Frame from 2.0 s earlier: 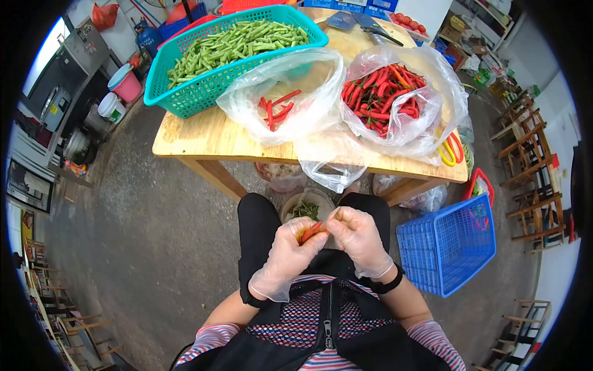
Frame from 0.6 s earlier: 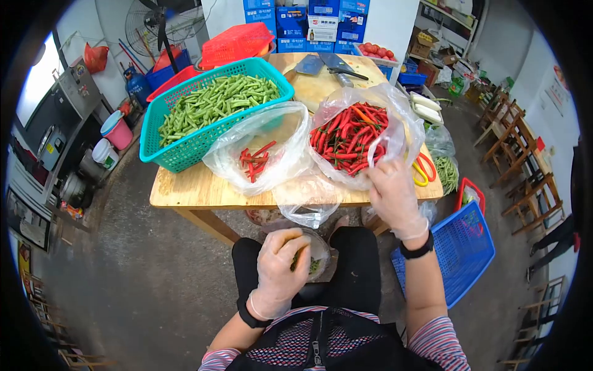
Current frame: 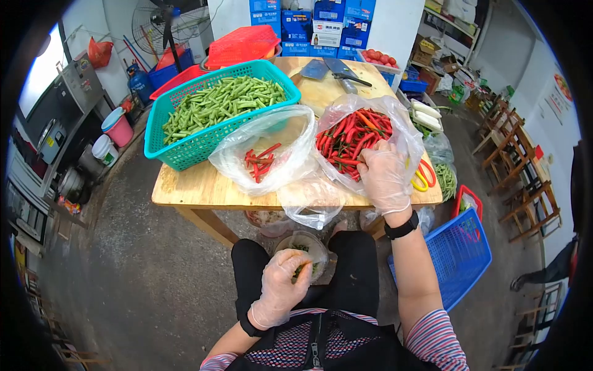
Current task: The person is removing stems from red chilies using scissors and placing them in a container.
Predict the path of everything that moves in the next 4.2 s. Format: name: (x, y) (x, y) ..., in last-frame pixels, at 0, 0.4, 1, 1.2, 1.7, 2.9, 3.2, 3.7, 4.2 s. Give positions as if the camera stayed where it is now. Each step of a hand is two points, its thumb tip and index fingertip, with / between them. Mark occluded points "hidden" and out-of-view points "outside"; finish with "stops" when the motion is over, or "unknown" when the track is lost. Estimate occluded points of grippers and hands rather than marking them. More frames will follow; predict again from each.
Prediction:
red chili: hidden (359, 149) (309, 208) (308, 243) (253, 154) hidden hidden hidden hidden
red chili: hidden hidden hidden hidden hidden (332, 158) (318, 193) (319, 219) (319, 221)
left hand: (308, 263)/(308, 258) (314, 251)/(315, 242) (306, 198)/(315, 197) (301, 221)/(312, 233) (258, 156)/(251, 146) (327, 163)/(326, 163) (306, 180)/(307, 181) (303, 197)/(308, 204) (319, 225)/(314, 201)
right hand: (362, 163)/(364, 156) (372, 158)/(375, 151) (325, 218)/(332, 212) (317, 251)/(322, 243) (308, 261)/(306, 257) (304, 269)/(305, 265) (334, 250)/(338, 245) (344, 222)/(352, 198) (321, 230)/(330, 212)

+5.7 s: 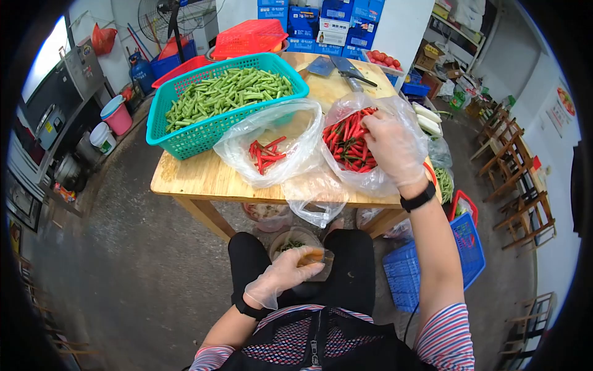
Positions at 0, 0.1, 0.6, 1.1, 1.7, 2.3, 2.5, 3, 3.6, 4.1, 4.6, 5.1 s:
curled red chili: hidden (370, 138) (323, 246) (323, 279) (311, 272) (319, 286) (322, 285) (324, 268) (305, 284) (290, 273) (293, 280) (320, 270)
red chili: hidden hidden hidden hidden hidden hidden (368, 173) (364, 218) (312, 273) (284, 267) (292, 270) (309, 236)
red chili: hidden hidden hidden hidden hidden hidden hidden hidden hidden hidden (370, 142) (327, 224)
left hand: (320, 263)/(319, 251) (327, 258)/(330, 244) (320, 246)/(326, 243) (323, 268)/(325, 271) (313, 266)/(314, 265) (322, 278)/(324, 278) (326, 279)/(327, 278) (329, 254)/(335, 247) (304, 249)/(313, 267) (280, 239)/(285, 257) (295, 246)/(304, 251) (321, 230)/(326, 215)
right hand: (369, 130)/(367, 128) (378, 146)/(378, 140) (329, 243)/(334, 237) (323, 249)/(321, 257) (348, 212)/(346, 201) (368, 197)/(375, 194) (380, 160)/(388, 163) (367, 229)/(367, 230) (318, 280)/(320, 278) (345, 213)/(348, 211) (366, 158)/(372, 161) (333, 231)/(341, 231)

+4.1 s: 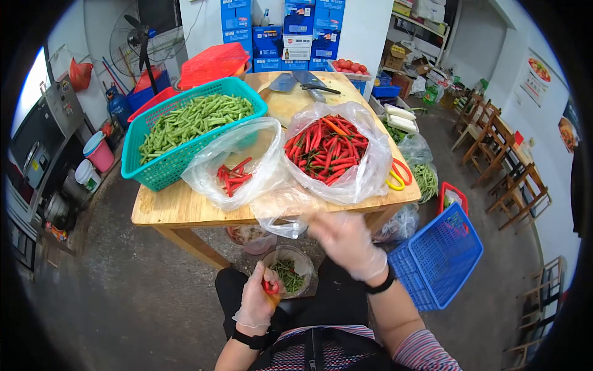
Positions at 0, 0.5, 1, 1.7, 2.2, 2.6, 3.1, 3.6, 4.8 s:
red and yellow handled scissors: (397, 173) (397, 173) (397, 173) (397, 173) (395, 174) (410, 178) (368, 277) (321, 285) (316, 288)
curled red chili: (272, 290) (275, 297) (293, 283) hidden hidden hidden hidden hidden hidden
red chili: (266, 285) (272, 287) (277, 250) (284, 260) (288, 265) (287, 264) (280, 266) hidden hidden
red chili: hidden (331, 149) (294, 237) (296, 251) (299, 255) (296, 253) (291, 256) (286, 264) (254, 229)
left hand: (258, 258)/(265, 275) (271, 263)/(281, 267) (287, 243)/(292, 227) (296, 254)/(296, 241) (300, 258)/(306, 250) (298, 259)/(304, 253) (292, 260)/(294, 253) (279, 268)/(280, 259) (252, 236)/(253, 229)
right hand: (312, 223)/(316, 221) (329, 165)/(336, 168) (302, 243)/(308, 242) (302, 251)/(303, 236) (390, 173)/(401, 161) (410, 180)/(413, 169) (352, 289)/(358, 252) (312, 301)/(317, 270) (312, 293)/(314, 291)

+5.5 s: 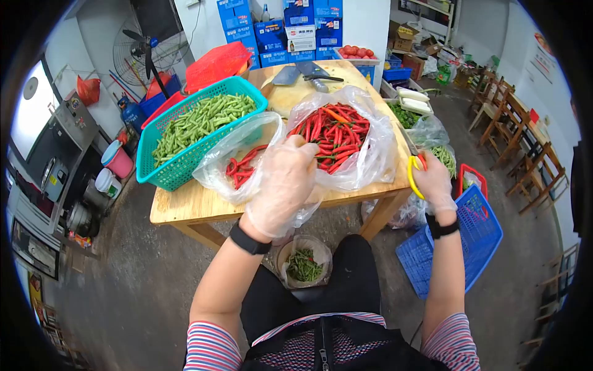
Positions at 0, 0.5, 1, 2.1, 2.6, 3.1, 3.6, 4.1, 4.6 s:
red and yellow handled scissors: (414, 160) (403, 153) (407, 150) (316, 274) (314, 275) (321, 276) (309, 276) (317, 285) (320, 288)
red chili: hidden hidden (312, 138) (282, 255) (281, 260) (275, 250) (276, 253) (236, 215) hidden
left hand: (310, 157)/(315, 148) (345, 141)/(346, 140) (320, 142)/(316, 134) (285, 258)/(282, 251) (282, 264)/(282, 258) (265, 244)/(268, 239) (267, 251)/(270, 247) (232, 212)/(229, 208) (324, 162)/(328, 151)
right hand: (414, 161)/(420, 156) (402, 157)/(408, 153) (404, 154)/(411, 147) (318, 287)/(320, 262) (324, 280)/(314, 288) (316, 292)/(321, 268) (308, 287)/(312, 266) (316, 294)/(324, 280) (318, 297)/(324, 282)

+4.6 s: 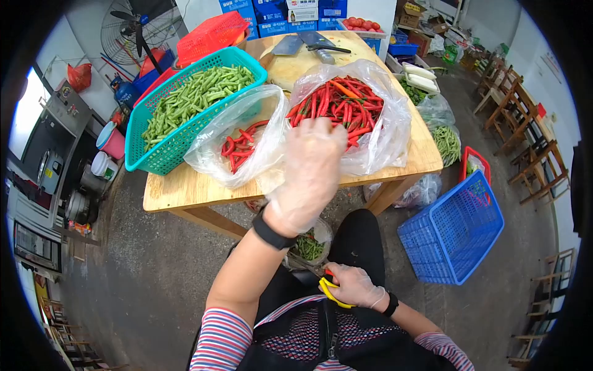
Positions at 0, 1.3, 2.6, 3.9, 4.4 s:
red and yellow handled scissors: (324, 277) (321, 271) (327, 264) (338, 263) (334, 270)
dark green chili: hidden hidden hidden (284, 230) (289, 243)
left hand: (333, 143)/(338, 132) (279, 240)/(277, 234) (214, 160)/(208, 147) (261, 232)/(265, 227) (267, 244)/(271, 239)
right hand: (322, 285)/(328, 269) (314, 279)/(319, 257) (328, 267)/(333, 253) (330, 281)/(325, 261) (324, 282)/(320, 265)

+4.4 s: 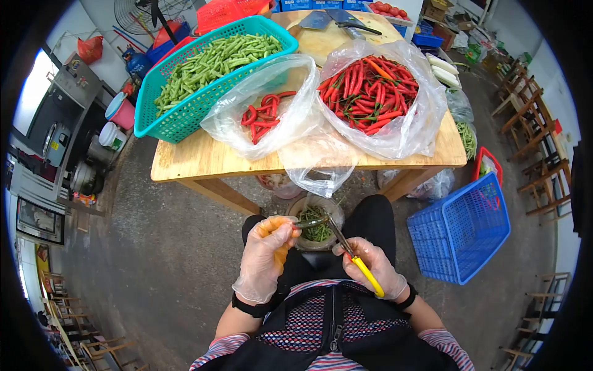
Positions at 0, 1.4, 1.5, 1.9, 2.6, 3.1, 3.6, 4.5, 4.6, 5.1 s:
dark green chili: (309, 224) (304, 226) (304, 224) (306, 228) (309, 229) (254, 111) (275, 94) stops
red chili: hidden hidden hidden hidden hidden hidden hidden (340, 100) (338, 103) (321, 115)
left hand: (287, 223)/(291, 218) (287, 224)/(288, 216) (287, 223)/(286, 215) (286, 227)/(286, 220) (293, 230)/(292, 227) (246, 127)/(241, 105) (340, 95)/(327, 91) (334, 78)/(334, 77) (332, 79)/(332, 75) (329, 86)/(336, 80)
right hand: (342, 268)/(338, 250) (347, 273)/(336, 261) (343, 272)/(337, 255) (345, 264)/(349, 240) (356, 265)/(350, 260) (339, 262)/(347, 246) (344, 266)/(351, 251) stops

